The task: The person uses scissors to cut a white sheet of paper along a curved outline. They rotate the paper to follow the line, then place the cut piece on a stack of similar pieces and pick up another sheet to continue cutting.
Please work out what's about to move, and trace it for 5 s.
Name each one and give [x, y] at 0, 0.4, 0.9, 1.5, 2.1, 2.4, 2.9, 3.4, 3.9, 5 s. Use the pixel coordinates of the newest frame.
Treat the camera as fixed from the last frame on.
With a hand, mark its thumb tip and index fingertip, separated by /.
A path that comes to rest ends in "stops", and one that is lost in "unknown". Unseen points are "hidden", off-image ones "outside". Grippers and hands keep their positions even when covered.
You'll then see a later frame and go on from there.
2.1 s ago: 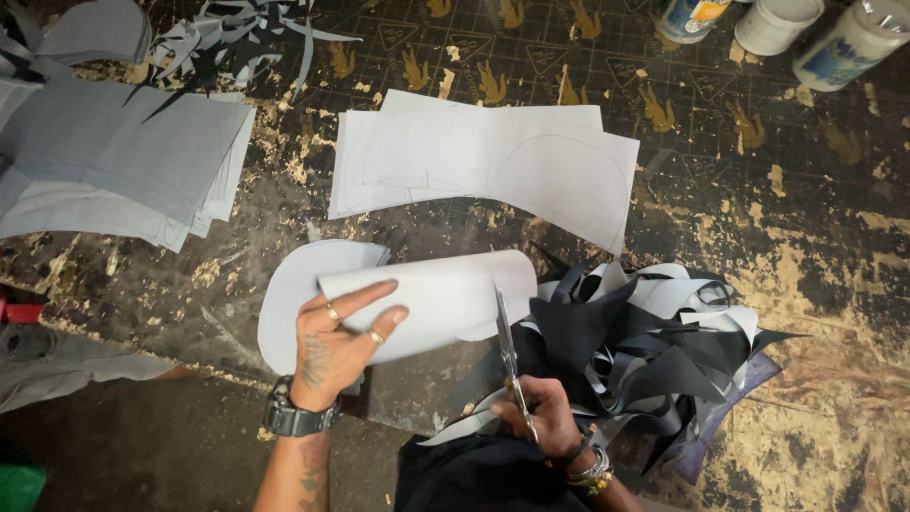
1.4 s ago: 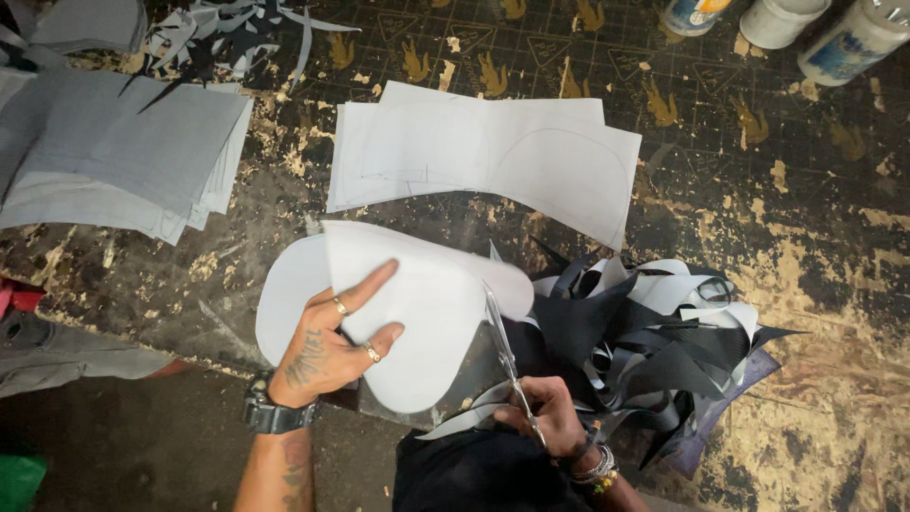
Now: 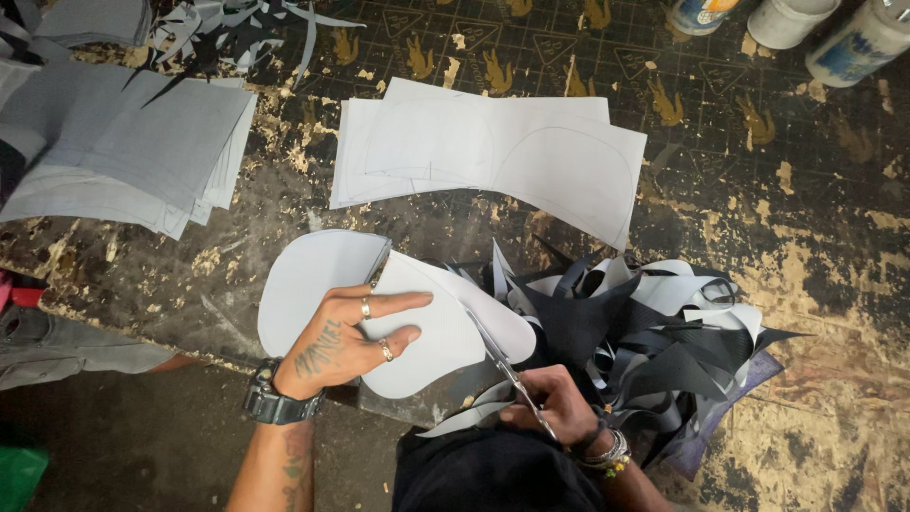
metal scissors: [506, 368] [503, 367] [499, 364] [514, 334] [541, 345] [541, 345] [545, 346] [557, 348] [536, 370] [532, 391]
white sheet with curved outline: [429, 327] [430, 339] [430, 353] [389, 296] [327, 296] [329, 298] [321, 297] [294, 310] stops
white sheet with curved outline: [502, 156] [502, 156] [502, 156] [502, 156] [502, 156] [502, 156] [502, 156] [502, 156] [500, 158] [485, 238]
left hand: [414, 338]/[427, 299] [430, 351]/[448, 309] [435, 363]/[460, 333] [359, 286]/[351, 260] [304, 330]/[299, 345] [282, 313]/[274, 329] [281, 321]/[264, 336] [374, 205]/[363, 202] [380, 171]/[361, 161] [416, 262]/[417, 264]
right hand: [504, 414]/[510, 404] [499, 411]/[513, 403] [492, 411]/[496, 398] [505, 386]/[516, 388] [526, 386]/[536, 391] [526, 385]/[534, 390] [530, 385]/[540, 395] [534, 379]/[542, 392] [521, 406]/[534, 416] [548, 418]/[531, 446]

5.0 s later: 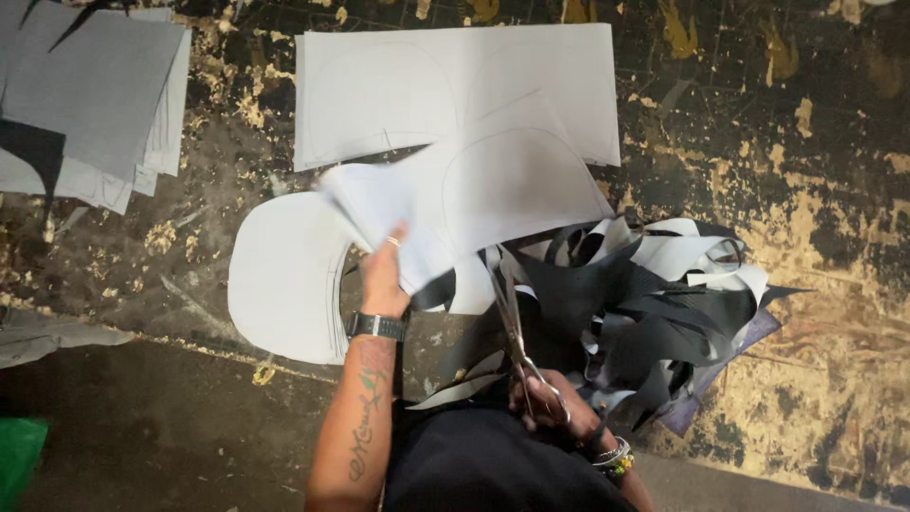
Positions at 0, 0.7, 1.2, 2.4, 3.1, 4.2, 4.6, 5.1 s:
metal scissors: [518, 348] [455, 323] [462, 323] [453, 300] [494, 319] [462, 315] [461, 310] [471, 309]
white sheet with curved outline: [462, 196] [403, 186] [376, 196] [380, 232] [313, 218] [311, 237] [336, 253] [362, 259]
left hand: [391, 225]/[394, 223] [341, 202]/[340, 201] [339, 209]/[354, 194] [369, 246]/[367, 218] [340, 247]/[320, 218] [348, 252]/[309, 230] [371, 265]/[334, 233] [391, 275]/[376, 248]
right hand: [533, 377]/[518, 399] [473, 357]/[454, 374] [473, 368]/[459, 363] [438, 348]/[439, 343] [490, 371]/[477, 350] [461, 372]/[470, 368] [459, 366]/[475, 362] [463, 363]/[472, 356]

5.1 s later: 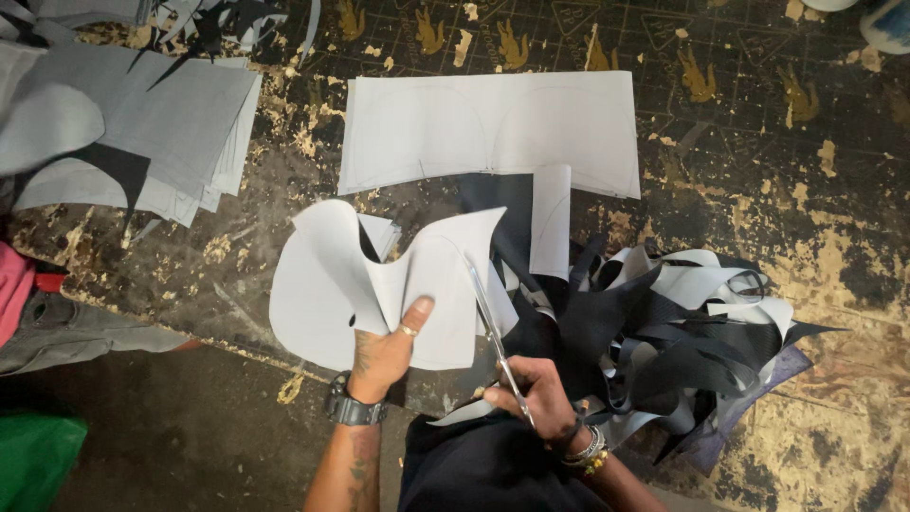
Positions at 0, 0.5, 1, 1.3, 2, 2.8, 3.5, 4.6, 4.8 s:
metal scissors: [496, 341] [503, 338] [511, 337] [509, 342] [510, 339] [514, 328] [516, 339] stops
white sheet with curved outline: [401, 282] [431, 291] [416, 268] [444, 266] [423, 254] [416, 268] [427, 275] [415, 267] [410, 264]
left hand: [424, 300]/[412, 275] [437, 312]/[430, 283] [304, 299]/[365, 257] [405, 303]/[404, 276] [363, 281]/[386, 254] [363, 286]/[368, 255] [375, 287]/[383, 256] [368, 268]/[367, 239] [365, 270]/[362, 236]

